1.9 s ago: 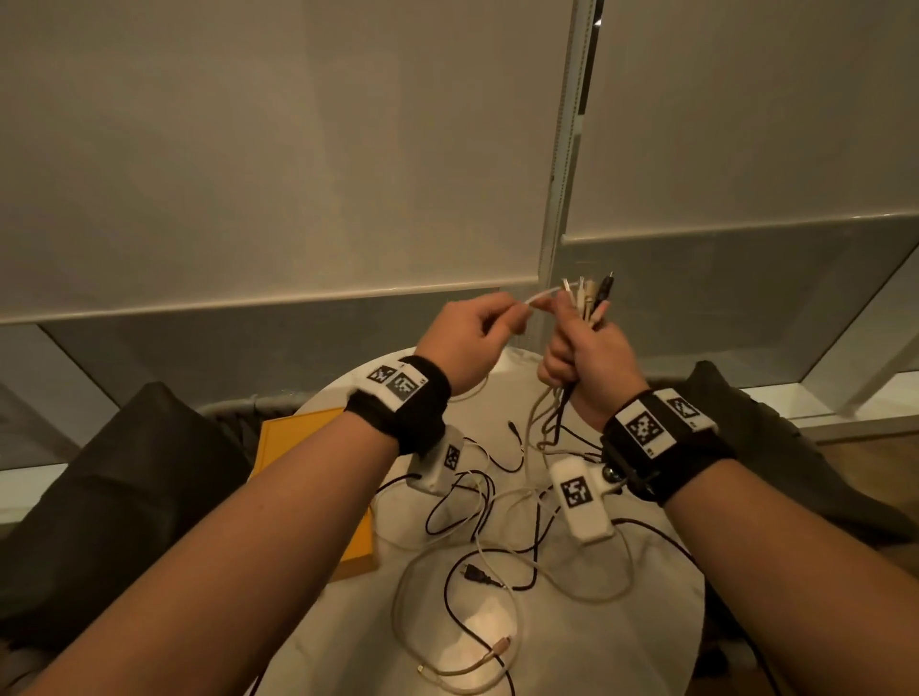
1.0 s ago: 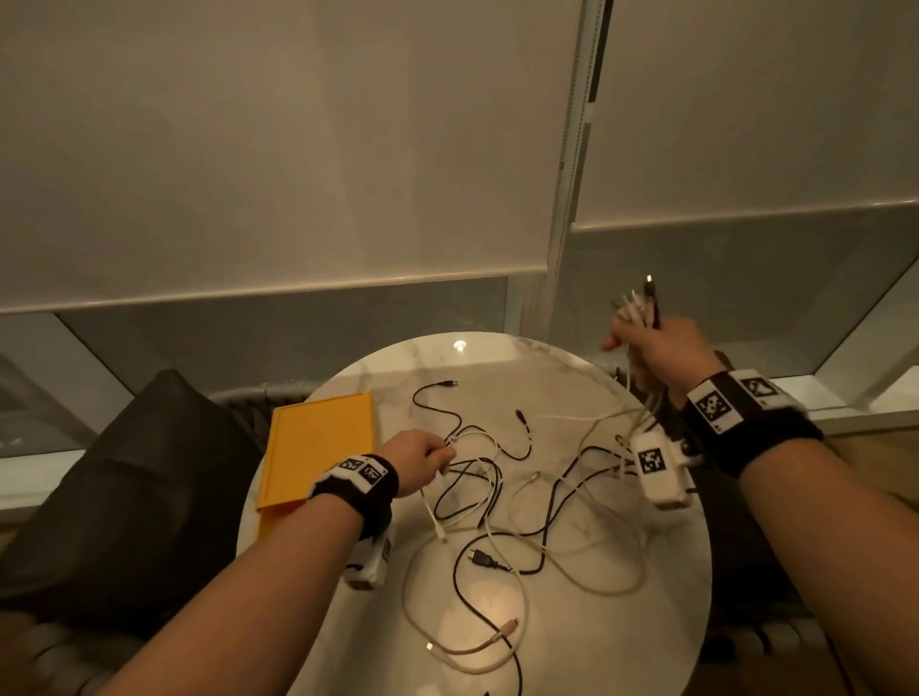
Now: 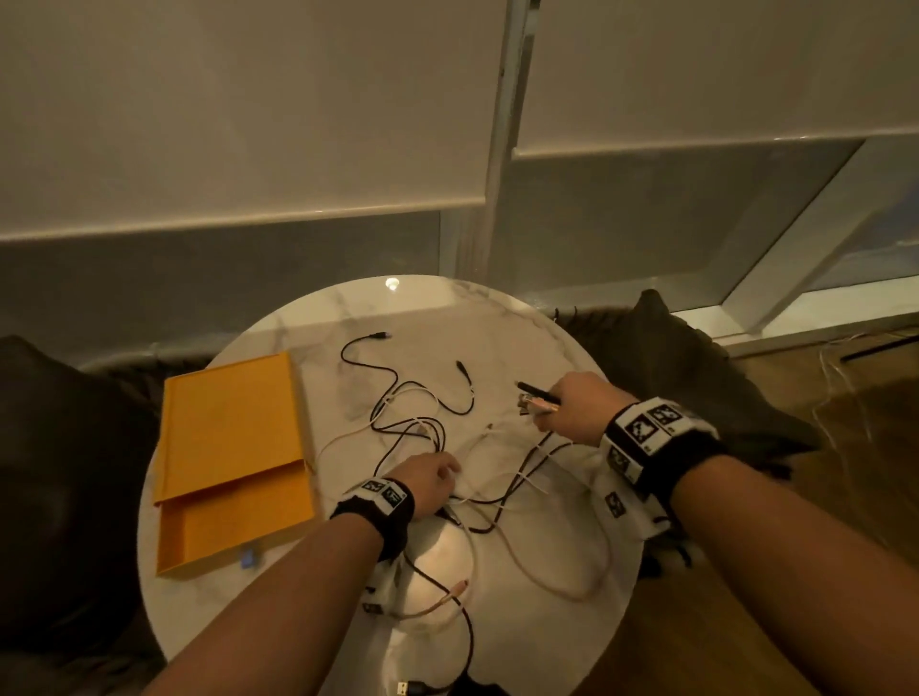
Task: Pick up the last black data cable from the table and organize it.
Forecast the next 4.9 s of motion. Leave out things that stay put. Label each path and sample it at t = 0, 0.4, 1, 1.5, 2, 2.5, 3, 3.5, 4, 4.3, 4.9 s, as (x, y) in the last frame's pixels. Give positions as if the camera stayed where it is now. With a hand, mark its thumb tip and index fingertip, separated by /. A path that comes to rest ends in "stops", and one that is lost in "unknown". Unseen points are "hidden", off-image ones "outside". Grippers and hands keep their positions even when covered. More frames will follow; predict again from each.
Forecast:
bundle of black and white cables: (543, 438) (481, 393) (527, 417) (527, 345) (567, 333) (646, 285) (573, 322) (653, 266) (563, 338) (557, 378) (546, 385)
black data cable: (405, 402) (405, 402) (405, 391) (489, 303) (525, 348) (472, 288) (488, 298) (522, 231) (473, 314) (467, 386) (540, 163)
left hand: (452, 472)/(458, 469) (424, 411)/(434, 410) (453, 414)/(458, 407) (493, 327)/(493, 326) (520, 351)/(526, 361) (418, 281)/(417, 310) (531, 200)/(542, 217) (416, 331)/(414, 351) (521, 219)/(525, 211) (536, 298)/(553, 302) (459, 304)/(474, 309)
right hand: (532, 416)/(545, 418) (464, 390)/(472, 400) (506, 382)/(499, 391) (509, 265)/(499, 284) (523, 263)/(538, 282) (747, 117)/(735, 197) (533, 220)/(532, 191) (831, 58)/(763, 117) (526, 216)/(534, 161) (497, 311)/(493, 263) unknown

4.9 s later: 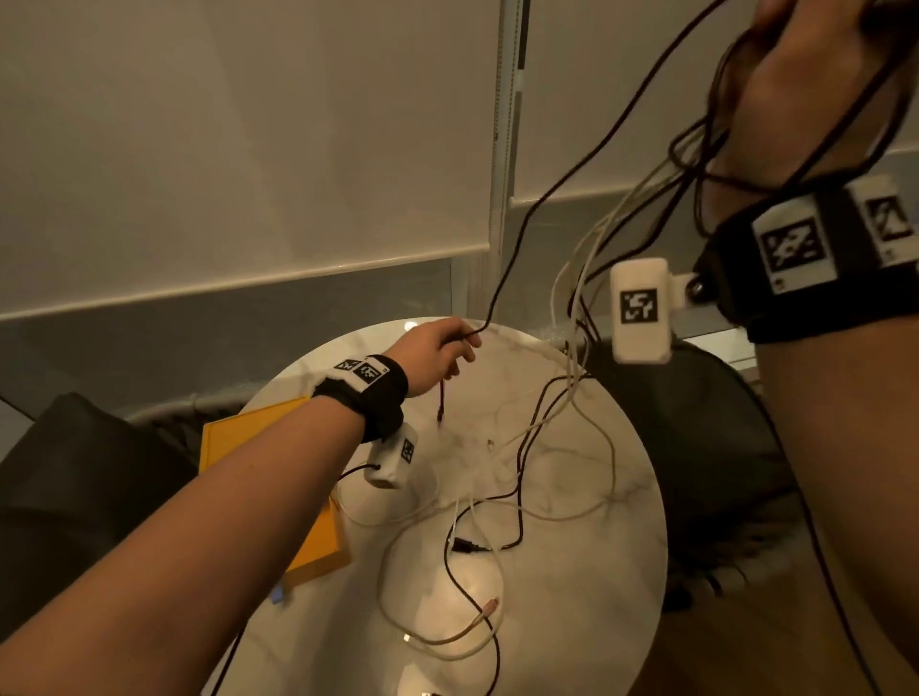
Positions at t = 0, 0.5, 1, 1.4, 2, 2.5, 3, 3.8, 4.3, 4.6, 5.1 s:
bundle of black and white cables: (546, 408) (542, 414) (510, 476) (516, 478) (540, 474) (550, 470) (569, 394) (568, 250) (524, 304) (549, 281) (474, 176)
black data cable: (531, 212) (495, 422) hidden hidden hidden hidden hidden hidden hidden hidden hidden
white data cable: (402, 514) (402, 514) (402, 514) (370, 413) (368, 398) (416, 380) (470, 443) (493, 296) hidden hidden hidden
left hand: (466, 340)/(481, 343) (415, 467)/(424, 461) (416, 528)/(418, 524) (432, 467)/(425, 444) (437, 423)/(439, 415) (458, 365)/(464, 357) (467, 409)/(477, 415) (436, 360)/(438, 350) (569, 353)/(556, 319) (548, 402)/(542, 408) (439, 205)/(434, 237)

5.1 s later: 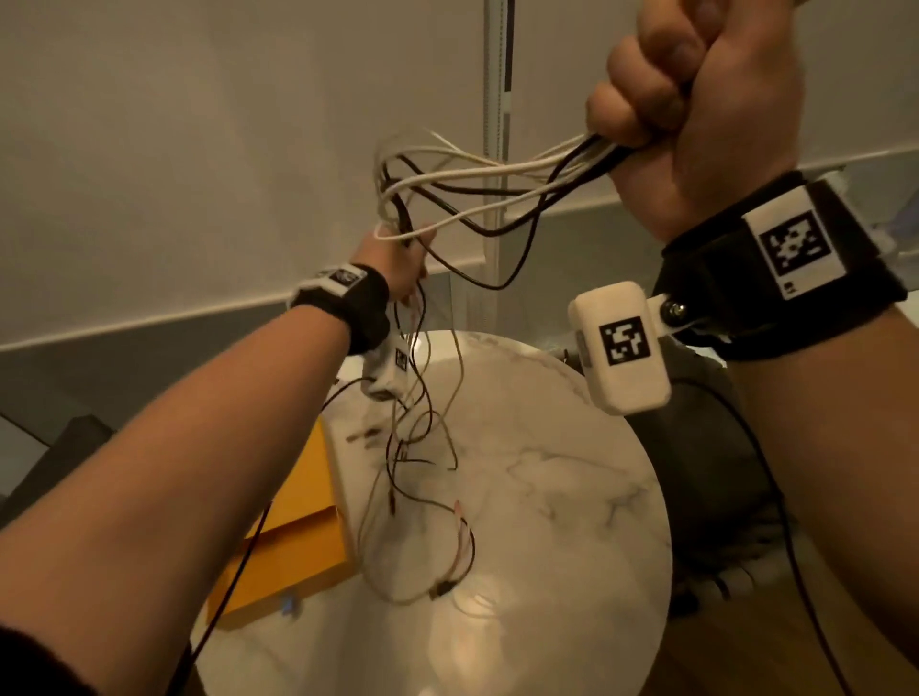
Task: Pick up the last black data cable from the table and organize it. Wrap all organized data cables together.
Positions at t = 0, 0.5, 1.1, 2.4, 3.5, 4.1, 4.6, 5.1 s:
bundle of black and white cables: (459, 194) (533, 251) (570, 325) (524, 321) (517, 363) (512, 411) (508, 395) (512, 350)
left hand: (432, 222)/(428, 252) (460, 377)/(447, 396) (451, 458)/(443, 387) (521, 291)/(531, 339) (540, 316)/(538, 356) (549, 363)/(544, 379) (511, 343)/(517, 360) (532, 346)/(532, 364)
right hand: outside/(694, 58) outside/(813, 5) (707, 117)/(641, 198) (586, 234)/(549, 225) (572, 233)/(548, 277) (524, 392)/(546, 395) (510, 398)/(507, 432) (571, 204)/(526, 197)

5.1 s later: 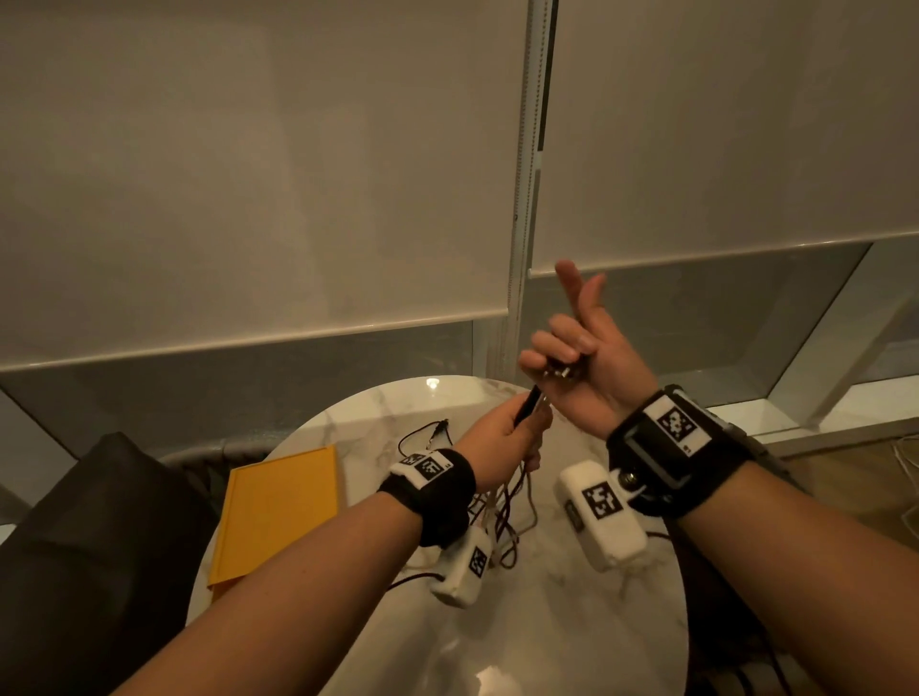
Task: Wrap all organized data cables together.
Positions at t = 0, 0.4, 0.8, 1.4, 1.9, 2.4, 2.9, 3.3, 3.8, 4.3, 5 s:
bundle of black and white cables: (528, 409) (562, 412) (567, 427) (550, 430) (547, 415) (542, 362) (579, 331) (592, 349) (573, 406) (574, 428) (525, 369)
left hand: (549, 406)/(548, 423) (537, 441)/(531, 455) (551, 438)/(536, 453) (528, 414)/(530, 421) (523, 360)/(535, 372) (533, 395)/(541, 406) (562, 421)/(560, 432) (556, 423)/(547, 429) (547, 442)/(538, 432) (508, 420)/(522, 420) (531, 405)/(527, 376)
right hand: (592, 278)/(550, 270) (571, 284)/(573, 329) (544, 377)/(576, 397) (534, 467)/(562, 485) (513, 390)/(535, 429) (567, 267)/(525, 271) (576, 255)/(537, 267) (533, 323)/(534, 347) (543, 464)/(571, 433) (543, 469)/(572, 472) (533, 283)/(517, 299)

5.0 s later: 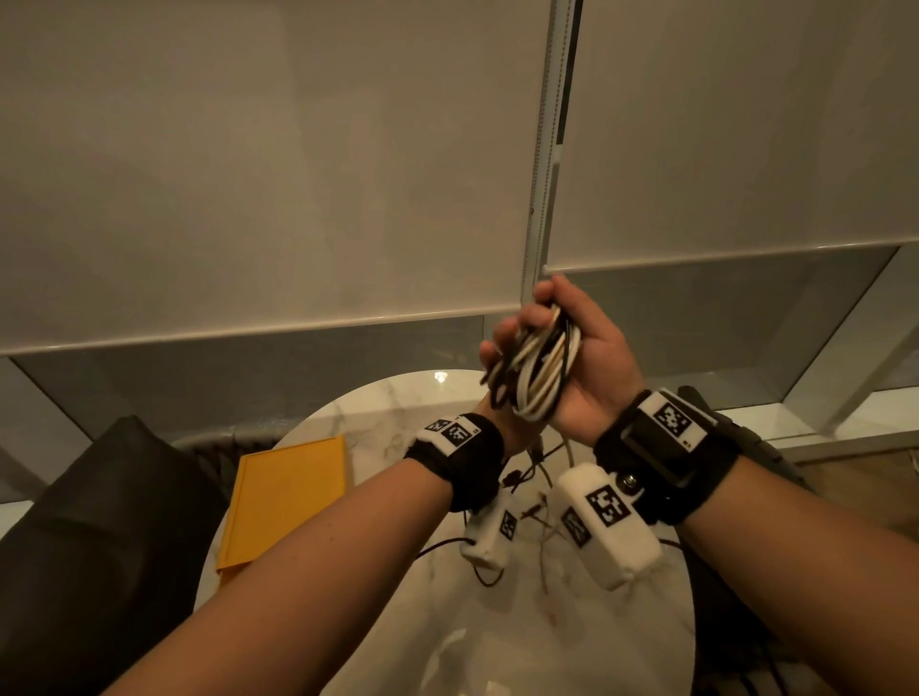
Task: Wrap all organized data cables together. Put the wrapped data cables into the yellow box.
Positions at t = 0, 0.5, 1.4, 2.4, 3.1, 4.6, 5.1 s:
bundle of black and white cables: (538, 366) (573, 330) (576, 429) (563, 354) (595, 444) (514, 488) (483, 461)
left hand: (543, 403)/(540, 374) (575, 402)/(569, 418) (537, 448)/(543, 447) (571, 427)/(573, 433) (543, 430)/(537, 434) (568, 424)/(546, 413) (471, 418)/(472, 432)
right hand: (552, 278)/(534, 295) (552, 280)/(529, 296) (525, 469)/(560, 479) (572, 279)/(569, 308) (542, 427)/(562, 471) (517, 466)/(511, 430) (493, 457)/(492, 447)

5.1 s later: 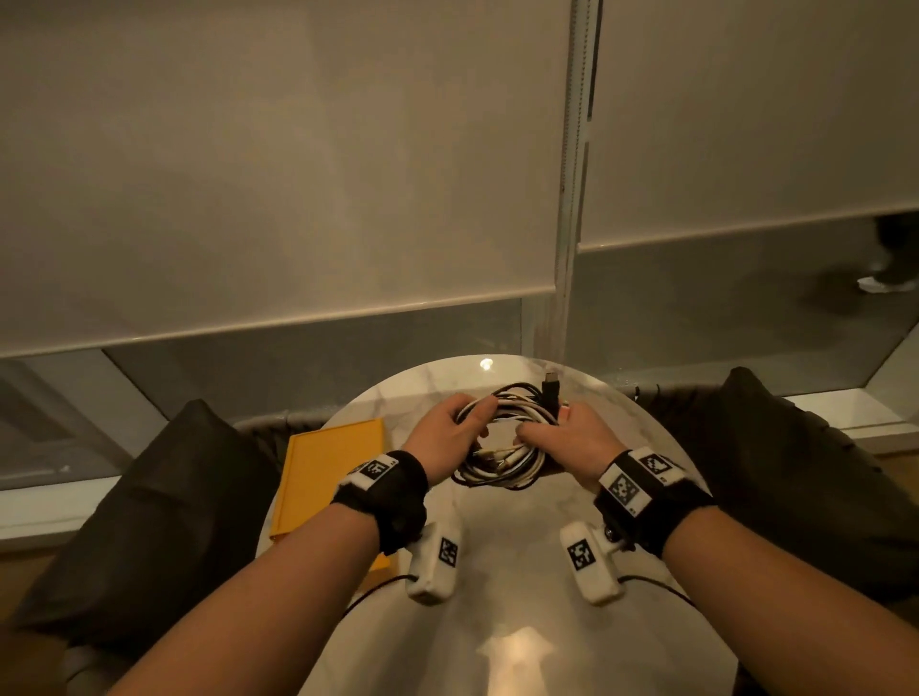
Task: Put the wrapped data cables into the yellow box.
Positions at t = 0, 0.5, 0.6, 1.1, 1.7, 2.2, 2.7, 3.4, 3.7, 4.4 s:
bundle of black and white cables: (505, 438) (388, 484) (366, 492) (324, 529) (332, 544) (329, 572) (338, 593) (332, 573) (335, 560) hidden
yellow drawer box: (327, 474) (327, 474) (327, 474) (327, 474) (327, 474) (327, 474) (327, 474) (319, 498) (321, 492) (327, 483)
left hand: (491, 395)/(494, 409) (360, 439)/(372, 464) (340, 452)/(354, 474) (298, 502)/(311, 504) (302, 525)/(310, 550) (303, 554)/(299, 525) (335, 649)/(323, 546) (336, 631)/(327, 541) (333, 608)/(327, 540) (299, 537)/(321, 524)
right hand: (515, 435)/(515, 425) (378, 477)/(382, 468) (363, 488)/(367, 477) (314, 530)/(326, 514) (338, 543)/(342, 530) (331, 560)/(352, 559) (327, 562)/(354, 552) (328, 613)/(346, 521) (345, 594)/(351, 514) (346, 516)/(355, 507)

